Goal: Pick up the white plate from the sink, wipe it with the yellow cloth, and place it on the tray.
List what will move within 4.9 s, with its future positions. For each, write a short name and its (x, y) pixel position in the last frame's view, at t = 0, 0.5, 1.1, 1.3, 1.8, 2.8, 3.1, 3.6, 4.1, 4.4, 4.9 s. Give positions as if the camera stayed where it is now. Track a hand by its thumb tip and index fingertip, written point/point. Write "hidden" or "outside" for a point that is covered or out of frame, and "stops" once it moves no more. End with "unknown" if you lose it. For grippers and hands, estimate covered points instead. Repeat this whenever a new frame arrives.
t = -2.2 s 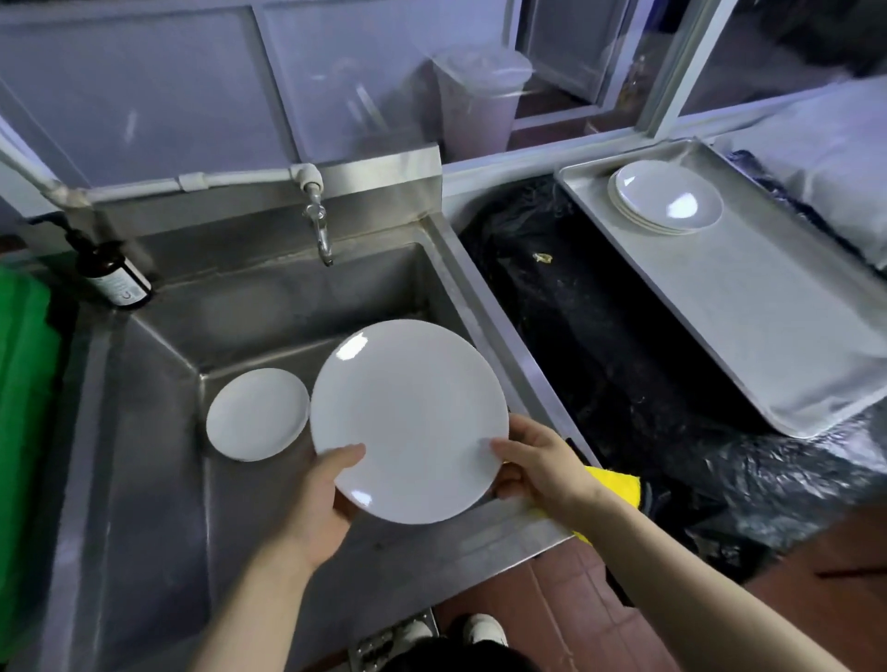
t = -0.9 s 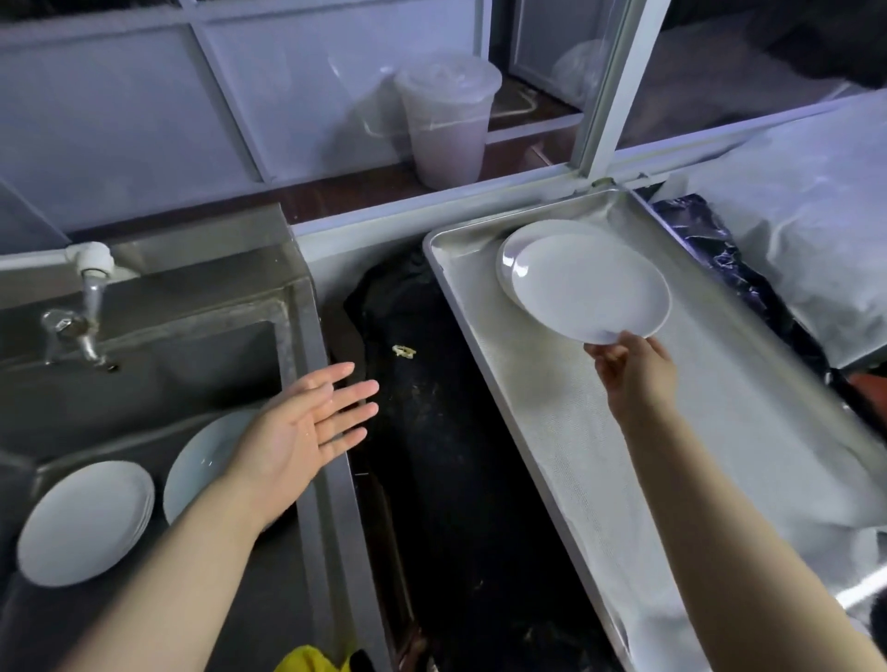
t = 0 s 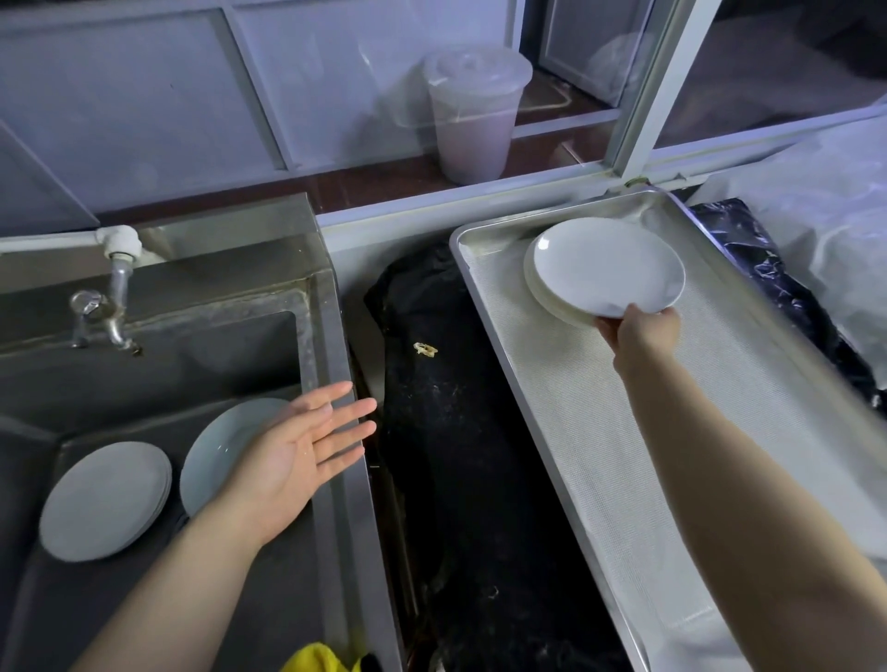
white plate: (105, 500) (105, 500) (105, 500) (105, 500) (105, 500) (102, 496) (119, 494) (115, 522) outside outside outside
left hand: (327, 406)/(350, 384) (322, 419)/(345, 396) (150, 512)/(182, 476) outside outside outside outside outside outside outside outside
right hand: (629, 311)/(641, 295) (618, 328)/(604, 332) (433, 415)/(426, 413) (281, 496)/(269, 496) (112, 626)/(113, 629) (123, 516)/(138, 530) (145, 521)/(162, 522) (146, 540)/(150, 534) outside outside outside

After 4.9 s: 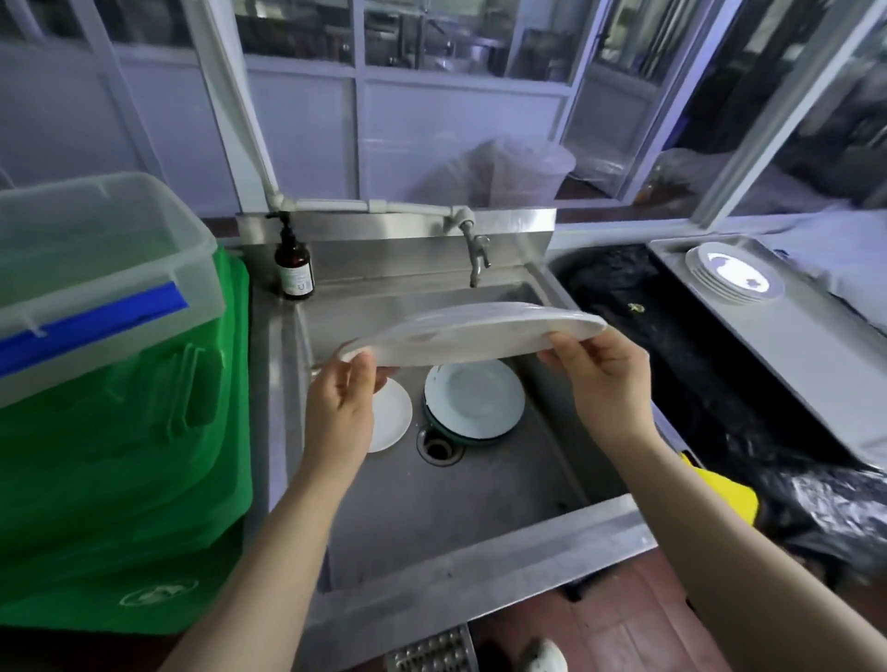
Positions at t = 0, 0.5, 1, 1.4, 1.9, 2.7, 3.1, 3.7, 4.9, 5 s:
white plate: (471, 335) (471, 397) (520, 406) (562, 388) (592, 359) (458, 316) (456, 326) (458, 327) (440, 323) (436, 326)
yellow cloth: (723, 495) (723, 495) (709, 493) (681, 457) (648, 302) (500, 377) (484, 328) (448, 358) (434, 382) (443, 385)
left hand: (364, 349)/(381, 356) (408, 425)/(420, 395) (481, 446)/(484, 412) (540, 437)/(548, 398) (581, 423)/(579, 374) (484, 404)/(476, 342) (473, 414)/(447, 356) (460, 421)/(445, 349) (462, 419)/(442, 365) (477, 406)/(439, 359)
right hand: (555, 330)/(547, 320) (547, 370)/(533, 384) (641, 473)/(640, 441) (673, 444)/(672, 409) (637, 318)/(619, 294) (510, 391)/(466, 365) (483, 343)/(457, 299) (460, 379)/(395, 338) (442, 399)/(381, 377) (439, 407)/(393, 393)

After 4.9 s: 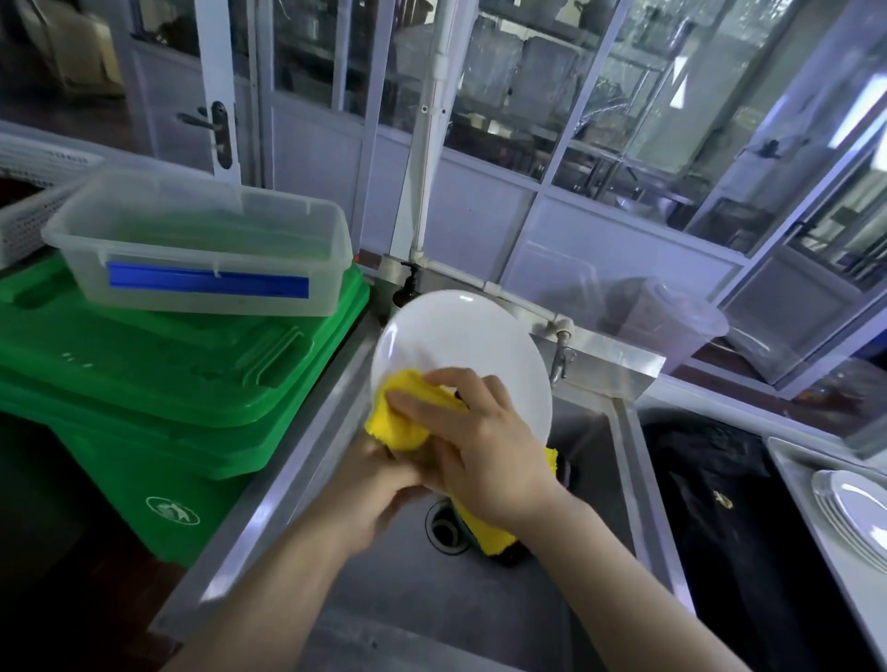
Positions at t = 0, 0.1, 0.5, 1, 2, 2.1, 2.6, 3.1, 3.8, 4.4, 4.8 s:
white plate: (462, 385) (453, 383) (453, 384) (479, 387) (565, 407) (572, 409) (583, 397) (539, 362) (555, 410) (557, 415) (538, 395)
yellow cloth: (419, 418) (429, 430) (542, 436) (518, 451) (636, 495) (641, 497) (659, 465) (593, 469) (540, 412) (531, 394) (601, 426)
left hand: (438, 474)/(448, 421) (447, 461)/(446, 414) (429, 422)/(421, 381) (450, 428)/(444, 390) (491, 407)/(481, 358) (480, 383)/(511, 390) (535, 411)/(556, 385) (528, 398)/(533, 376) (541, 453)/(527, 458) (536, 457)/(536, 464) (521, 431)/(521, 408)
right hand: (422, 440)/(389, 399) (422, 450)/(392, 418) (554, 433)/(503, 410) (527, 448)/(494, 409) (648, 413)/(615, 396) (654, 413)/(622, 395) (655, 416)/(663, 386) (580, 444)/(586, 392) (548, 439)/(530, 399) (542, 419)/(501, 391) (602, 380)/(595, 348)

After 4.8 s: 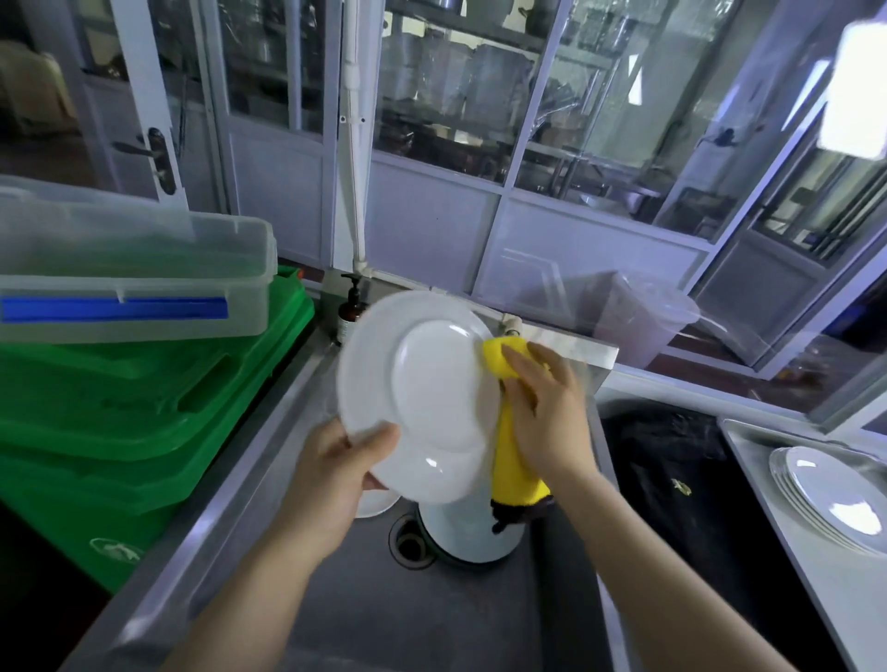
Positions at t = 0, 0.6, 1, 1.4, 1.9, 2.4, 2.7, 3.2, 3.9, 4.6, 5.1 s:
white plate: (421, 396) (396, 380) (411, 385) (455, 359) (499, 373) (495, 302) (503, 335) (571, 463) (610, 570) (624, 601) (681, 620)
yellow cloth: (511, 423) (478, 407) (516, 415) (556, 439) (613, 418) (523, 418) (519, 414) (622, 571) outside outside outside
left hand: (399, 436)/(408, 412) (373, 415)/(385, 391) (376, 414)/(391, 387) (398, 388)/(410, 351) (435, 342)/(456, 329) (497, 327)/(492, 308) (499, 358)/(498, 340) (539, 468)/(547, 458) (589, 576)/(569, 558) (526, 563)/(524, 532) (631, 590)/(615, 575)
right hand: (509, 376)/(501, 344) (466, 378)/(449, 346) (531, 355)/(526, 334) (550, 350)/(522, 345) (602, 337)/(583, 346) (533, 381)/(543, 342) (545, 416)/(539, 376) (640, 554)/(647, 522) outside/(649, 619) (663, 643)/(658, 619) (749, 617)/(733, 640)

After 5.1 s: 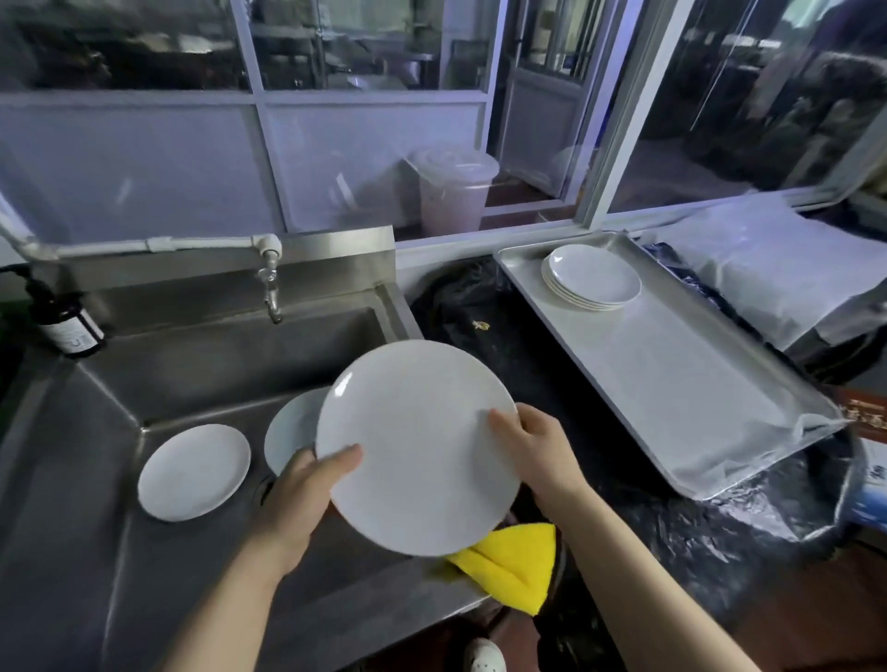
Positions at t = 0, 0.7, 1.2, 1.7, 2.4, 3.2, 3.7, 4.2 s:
white plate: (419, 446) (594, 313) (603, 277) (595, 276) stops
left hand: (360, 449)/(371, 439) (514, 295)/(524, 300) (487, 290)/(496, 292) (478, 305)/(488, 303) (478, 325)/(487, 322) (423, 335)/(437, 324) (84, 488)/(110, 461) outside
right hand: (489, 409)/(488, 432) (650, 323)/(643, 324) (629, 286)/(627, 289) (617, 282)/(617, 288) (609, 303)/(609, 302) (537, 319)/(522, 328) (322, 428)/(306, 445) (252, 486)/(247, 500)

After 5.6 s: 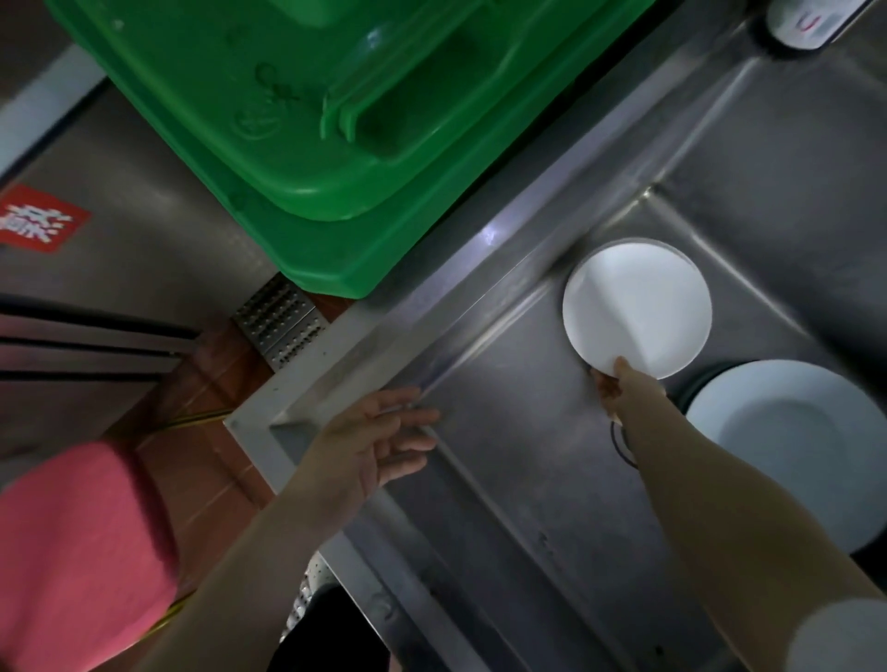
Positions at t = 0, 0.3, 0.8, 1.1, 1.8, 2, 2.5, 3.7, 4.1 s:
white plate: (638, 310) (637, 330) (615, 350) (622, 343) (603, 623) outside hidden outside outside
left hand: (402, 422)/(422, 395) (402, 422)/(424, 398) (409, 423)/(432, 401) (446, 390)/(458, 367) (402, 396)/(412, 396) (281, 518)/(279, 568) unknown
right hand: (614, 354)/(622, 363) (618, 374)/(618, 379) (626, 400)/(628, 394) (669, 408)/(662, 405) unknown

